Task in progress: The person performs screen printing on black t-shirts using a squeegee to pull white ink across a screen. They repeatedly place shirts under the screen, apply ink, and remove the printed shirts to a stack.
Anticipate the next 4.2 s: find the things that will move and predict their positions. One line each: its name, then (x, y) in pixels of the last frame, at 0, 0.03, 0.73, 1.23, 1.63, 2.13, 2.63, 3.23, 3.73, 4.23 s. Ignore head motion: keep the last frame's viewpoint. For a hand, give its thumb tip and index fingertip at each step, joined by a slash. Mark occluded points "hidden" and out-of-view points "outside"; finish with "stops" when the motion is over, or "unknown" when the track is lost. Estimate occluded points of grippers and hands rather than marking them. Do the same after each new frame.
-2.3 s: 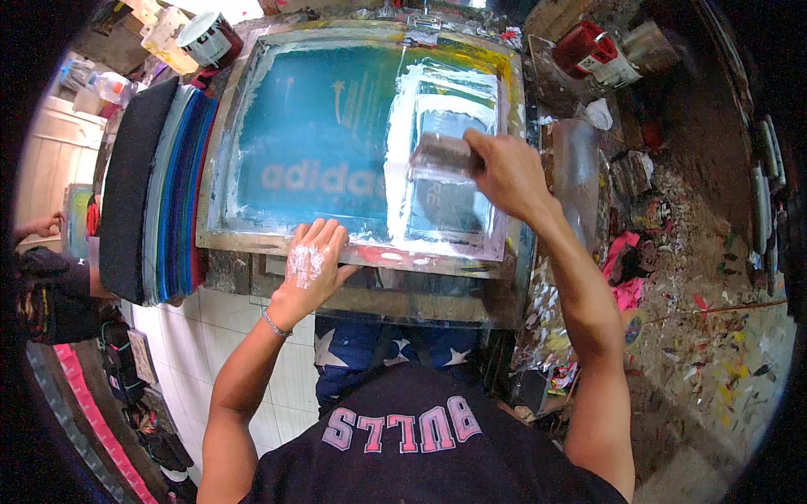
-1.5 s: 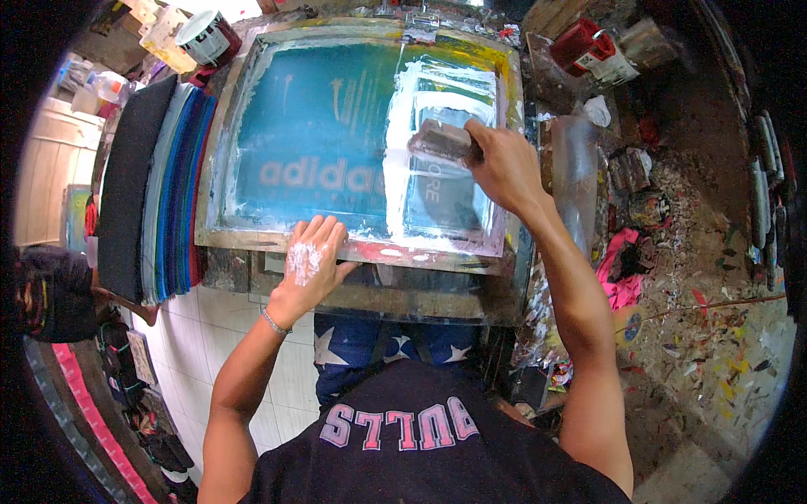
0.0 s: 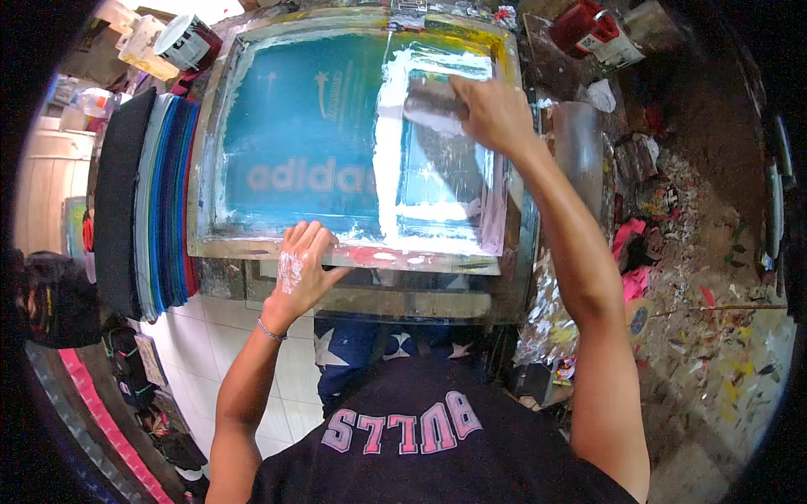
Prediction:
wooden squeegee: (436, 102) (435, 116) (431, 200) (426, 224) (442, 75) (444, 83) (436, 194) (447, 123) (406, 97) (439, 144)
wood-framed teal printing screen: (353, 142) (354, 142) (350, 133) (348, 132) (351, 132) (356, 131) (350, 127) stops
right hand: (459, 102)/(458, 94) (459, 116)/(459, 109) (460, 206)/(455, 195) (460, 227)/(454, 218) (468, 84)/(462, 69) (472, 90)/(468, 75) (464, 208)/(463, 198) (476, 135)/(477, 122) (430, 100)/(422, 85) (469, 140)/(462, 129)

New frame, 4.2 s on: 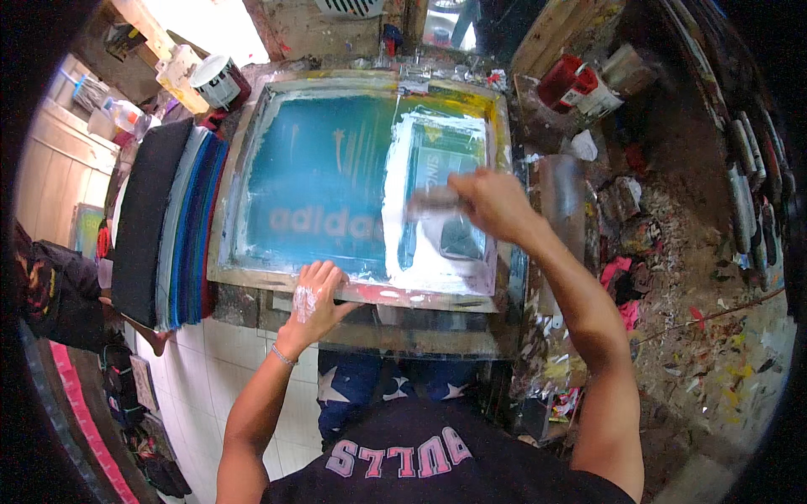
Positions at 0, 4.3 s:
left hand: (355, 304)/(342, 283) (439, 243)/(430, 232)

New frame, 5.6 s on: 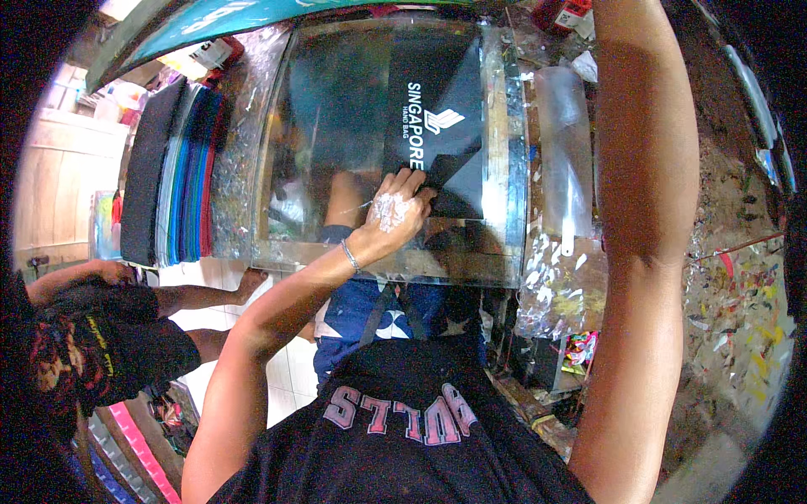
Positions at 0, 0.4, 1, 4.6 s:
black fabric piece with white Singapore print: (435, 123) (432, 120) (382, 114) hidden
plain black fabric piece: hidden hidden (436, 168) (434, 121)
left hand: (423, 213)/(429, 192) (418, 213)/(415, 151) (305, 161)/(323, 133) (421, 182)/(427, 157)

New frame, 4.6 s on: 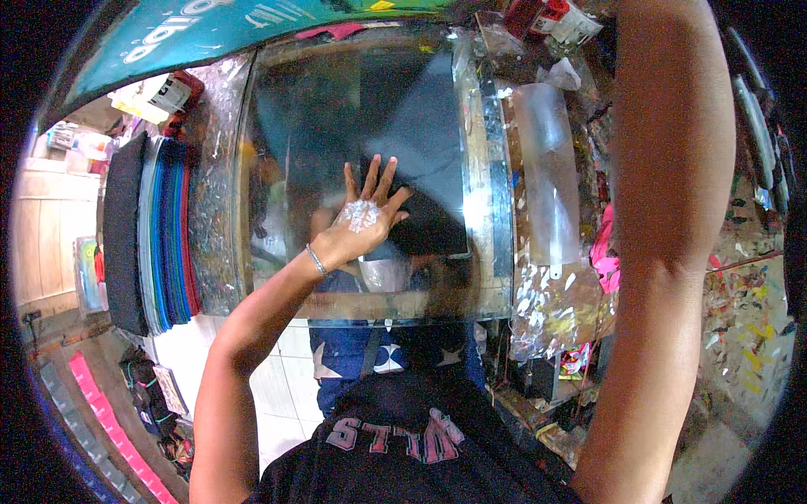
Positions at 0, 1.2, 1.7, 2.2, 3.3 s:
wood-framed teal printing screen: hidden hidden hidden (257, 7) (281, 1)
left hand: (402, 215)/(405, 188) (420, 198)/(419, 173) (423, 202)/(422, 167) (428, 208)/(435, 170) (452, 194)/(450, 148)

